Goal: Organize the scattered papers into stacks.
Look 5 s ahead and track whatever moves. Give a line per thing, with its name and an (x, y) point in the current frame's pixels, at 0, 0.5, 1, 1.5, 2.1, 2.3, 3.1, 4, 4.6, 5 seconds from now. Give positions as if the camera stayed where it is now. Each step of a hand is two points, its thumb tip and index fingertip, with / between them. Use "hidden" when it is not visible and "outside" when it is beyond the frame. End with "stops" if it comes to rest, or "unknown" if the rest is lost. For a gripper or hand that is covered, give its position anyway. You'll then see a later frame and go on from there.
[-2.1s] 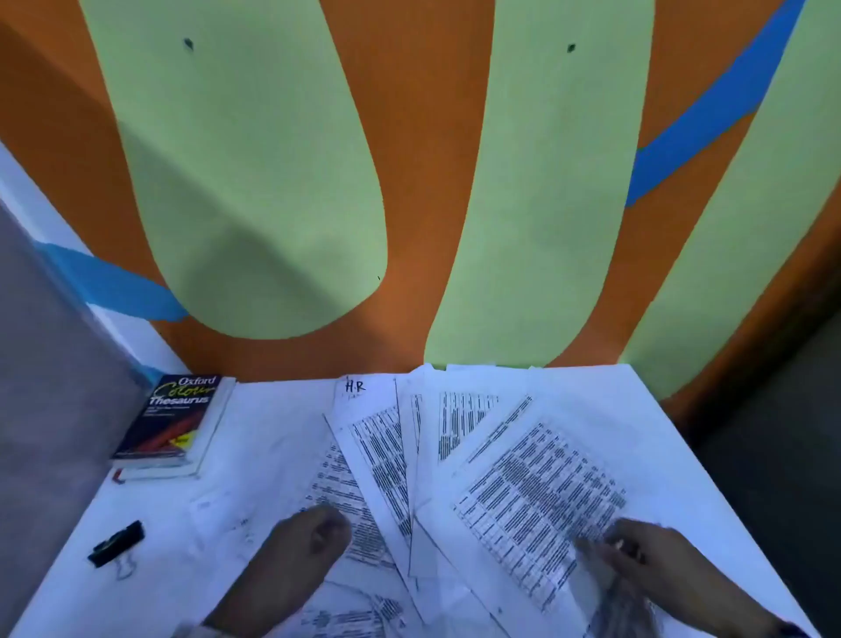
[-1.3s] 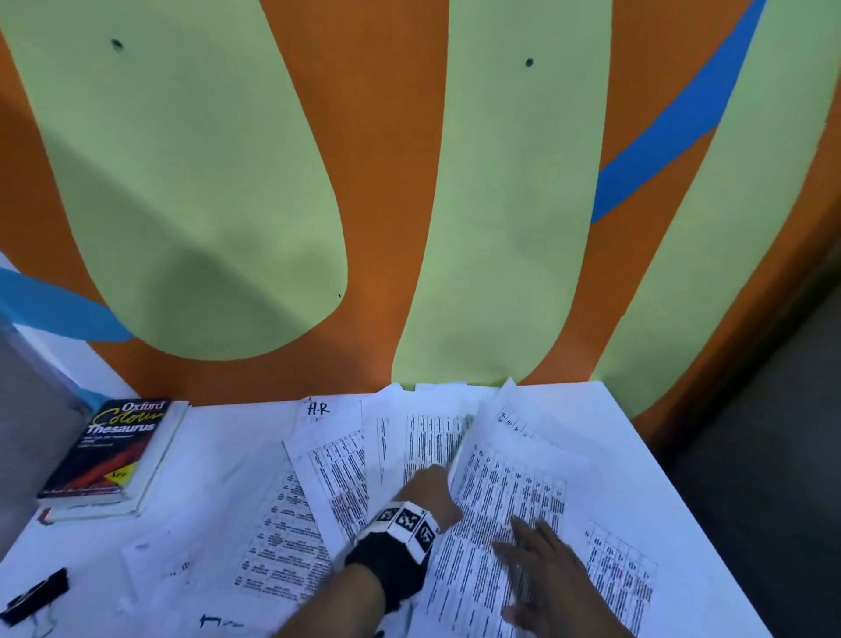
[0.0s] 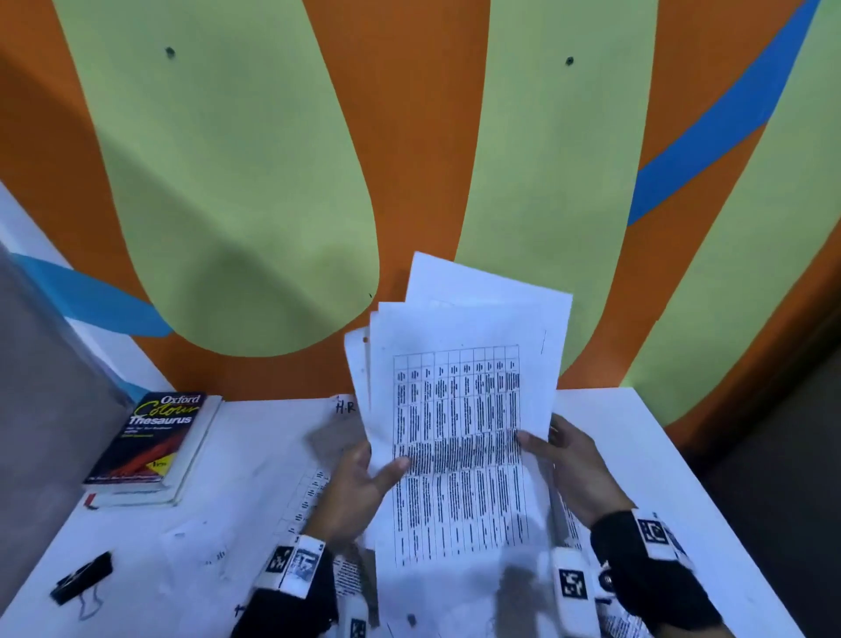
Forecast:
stack of printed papers: (460, 447) (444, 386) (442, 391) (434, 394) (250, 370) (240, 369) (176, 330) (196, 343) (100, 319) (173, 342)
bunch of printed sheets marked HR: hidden (413, 546) (413, 546) (413, 546) (395, 515) (398, 519) (383, 509) (290, 593) (360, 543) (373, 561)
left hand: (414, 456)/(412, 436) (389, 398)/(349, 358) (380, 394)/(372, 372) (399, 410)/(376, 387) (235, 392)/(237, 423) (230, 395)/(216, 433) (169, 353)/(168, 373) (197, 365)/(196, 380) (115, 351)/(95, 391) (162, 367)/(164, 389)
right hand: (514, 436)/(518, 414) (487, 400)/(511, 371) (490, 399)/(505, 379) (486, 410)/(498, 375) (417, 503)/(453, 461) (431, 502)/(472, 446) (441, 436)/(456, 437) (351, 515)/(361, 499) (445, 474)/(464, 477) (445, 500)/(464, 478)

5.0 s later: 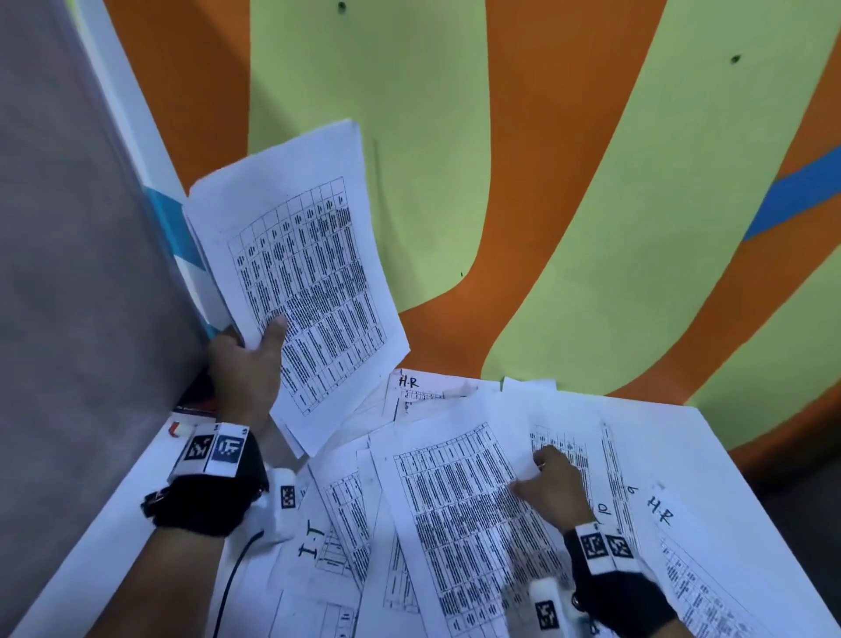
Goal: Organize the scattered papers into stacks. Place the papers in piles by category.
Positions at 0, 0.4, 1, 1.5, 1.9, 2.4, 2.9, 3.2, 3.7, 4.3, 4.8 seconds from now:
stack of printed papers: (300, 287) (319, 303) (296, 306) (305, 313) (387, 299) (499, 327) (493, 343) (493, 352) (483, 371) (497, 328) (498, 333)
bunch of printed sheets marked HR: (463, 526) (456, 529) (427, 537) (520, 449) (503, 366) hidden hidden hidden hidden hidden hidden
left hand: (282, 310)/(278, 331) (297, 321)/(292, 354) (276, 324)/(267, 333) (287, 322)/(283, 334) (399, 350)/(402, 369) (439, 346)/(435, 311) (431, 338)/(407, 305) (439, 334)/(430, 319) (437, 324)/(416, 298) (437, 295)/(423, 258) (440, 325)/(419, 292)
right hand: (511, 485)/(530, 468) (500, 492)/(509, 485) (479, 507)/(492, 492) (557, 413)/(577, 421) (549, 351)/(545, 365) (547, 341)/(562, 333) (552, 362)/(578, 340) (550, 359)/(579, 350) (557, 350)/(597, 311) (560, 349)/(573, 338) (551, 355)/(587, 323)

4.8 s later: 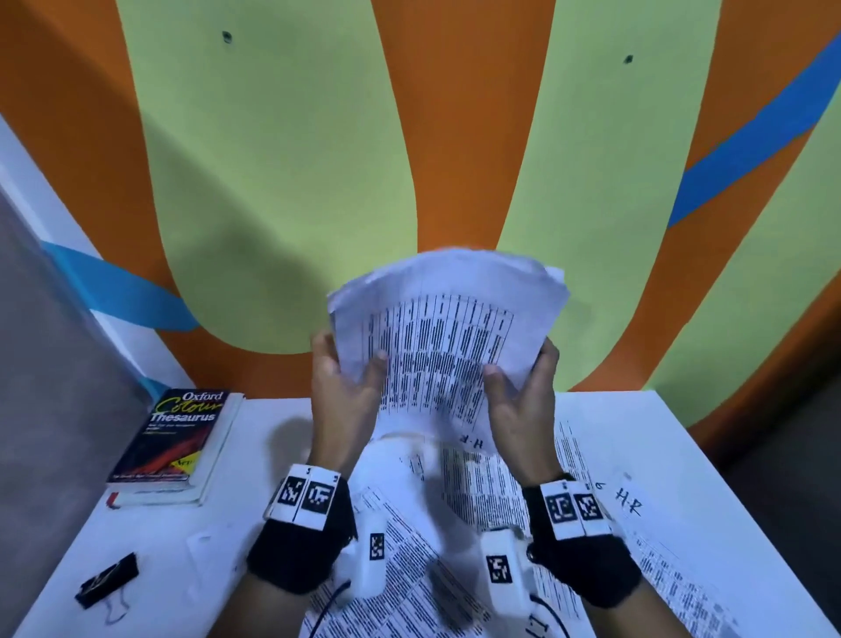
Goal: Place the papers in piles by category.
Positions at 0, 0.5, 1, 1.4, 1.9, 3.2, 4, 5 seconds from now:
stack of printed papers: (440, 353) (431, 361) (443, 365) (453, 372) (450, 368) (320, 316) (306, 324) (342, 329)
bunch of printed sheets marked IT: (401, 579) (401, 579) (401, 579) (401, 579) (401, 579) (485, 524) (414, 573) (519, 507)
left hand: (380, 352)/(353, 321) (385, 342)/(364, 314) (380, 339)/(381, 346) (398, 355)/(389, 345) (408, 368)/(386, 379) (261, 322)/(251, 302) (252, 330)/(242, 324) (290, 333)/(278, 310)
right hand: (496, 367)/(528, 331) (511, 294)/(514, 242) (523, 328)/(561, 282) (514, 364)/(552, 313) (511, 382)/(520, 359) (549, 472)/(564, 446) (468, 511)/(492, 476) (587, 475)/(607, 470)

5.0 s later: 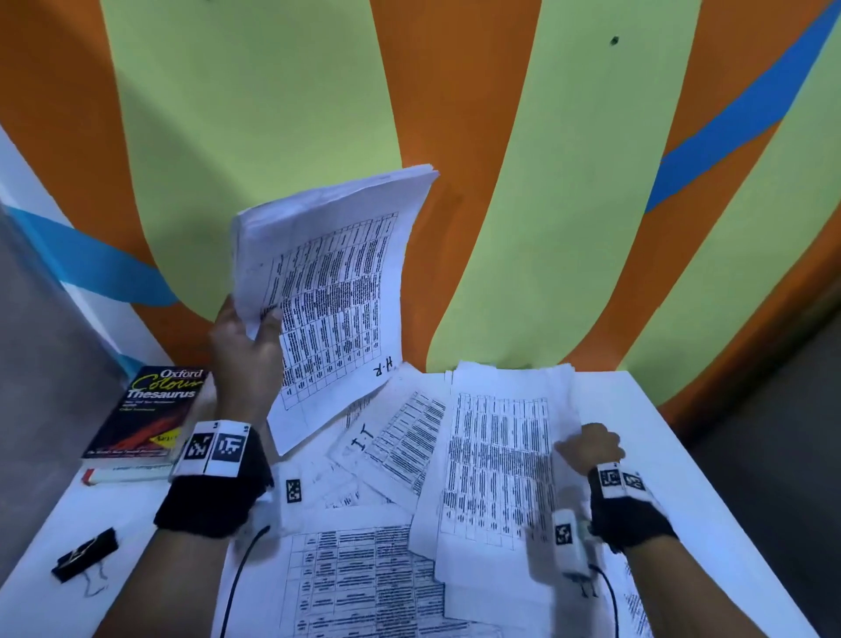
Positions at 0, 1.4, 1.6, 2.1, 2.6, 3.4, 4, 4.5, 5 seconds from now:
stack of printed papers: (328, 303) (323, 359) (328, 362) (347, 380) (358, 382) (424, 370) (417, 348) (419, 356) (415, 322)
bunch of printed sheets marked IT: (499, 474) hidden (506, 335) (476, 401) (506, 357) hidden hidden hidden hidden
left hand: (275, 305)/(262, 282) (290, 357)/(284, 351) (318, 362)/(325, 358) (319, 394)/(301, 384) (342, 333)/(338, 325) (348, 334)/(354, 315) (376, 308)/(345, 283) (369, 317)/(357, 321) (362, 290)/(335, 262)

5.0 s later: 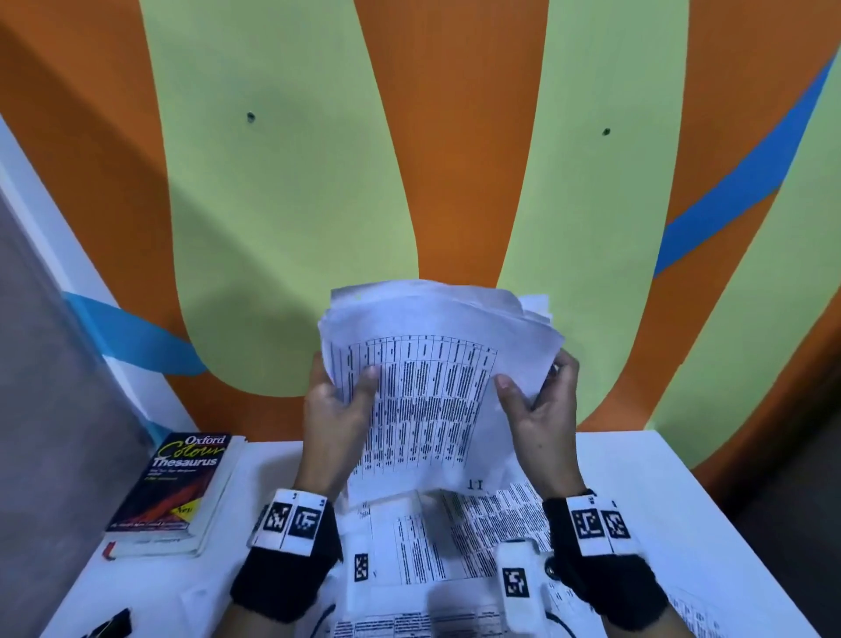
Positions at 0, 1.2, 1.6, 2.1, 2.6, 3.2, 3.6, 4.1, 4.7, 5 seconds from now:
stack of printed papers: (431, 395) (429, 410) (423, 418) (404, 432) (366, 390) (365, 377) (338, 386) (269, 376) (249, 405) (253, 397)
bunch of printed table sheets: (506, 520) (506, 520) (506, 520) (506, 520) (506, 520) (512, 580) (532, 529) outside outside outside
left hand: (380, 365)/(355, 337) (374, 362)/(344, 328) (378, 405)/(364, 374) (360, 415)/(357, 453) (319, 399)/(313, 440) (327, 386)/(303, 371) (300, 399)/(304, 417) (229, 402)/(213, 381) (205, 432)/(184, 412) (208, 425)/(191, 406)
right hand: (499, 382)/(528, 352) (503, 399)/(514, 366) (496, 425)/(498, 392) (485, 508)/(501, 476) (409, 615)/(404, 581) (561, 529)/(572, 520) (569, 495)/(572, 495) (475, 544)/(486, 542) outside/(381, 619) outside

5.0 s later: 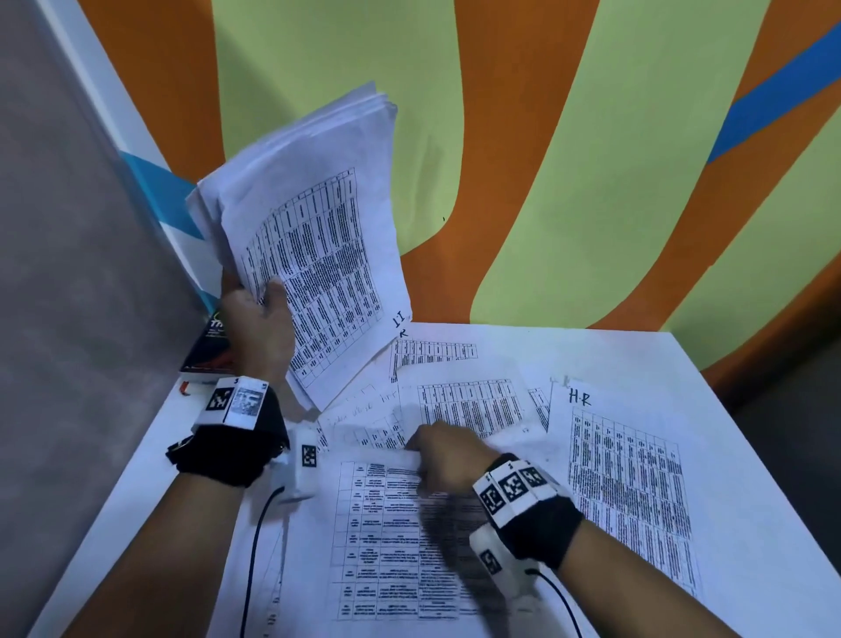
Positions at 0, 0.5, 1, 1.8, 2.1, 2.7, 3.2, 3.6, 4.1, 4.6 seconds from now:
stack of printed papers: (309, 253) (302, 261) (293, 266) (327, 294) (454, 345) (474, 305) (477, 309) (482, 293) (473, 295) (439, 277)
bunch of printed table sheets: (407, 539) (372, 580) (371, 578) (493, 310) hidden hidden hidden hidden hidden hidden
left hand: (272, 271)/(254, 255) (263, 281)/(245, 264) (253, 288)/(257, 295) (327, 276)/(311, 292) (399, 296)/(401, 302) (421, 285)/(391, 248) (430, 270)/(410, 245) (420, 270)/(415, 236) (436, 296)/(429, 278) (406, 271)/(396, 295)
right hand: (422, 488)/(419, 466) (404, 505)/(395, 480) (400, 517)/(387, 492) (529, 294)/(531, 300) (509, 337)/(517, 334) (508, 308)/(544, 285) (534, 293)/(583, 236) (538, 286)/(550, 259) (538, 301)/(542, 288) (610, 442)/(666, 447)

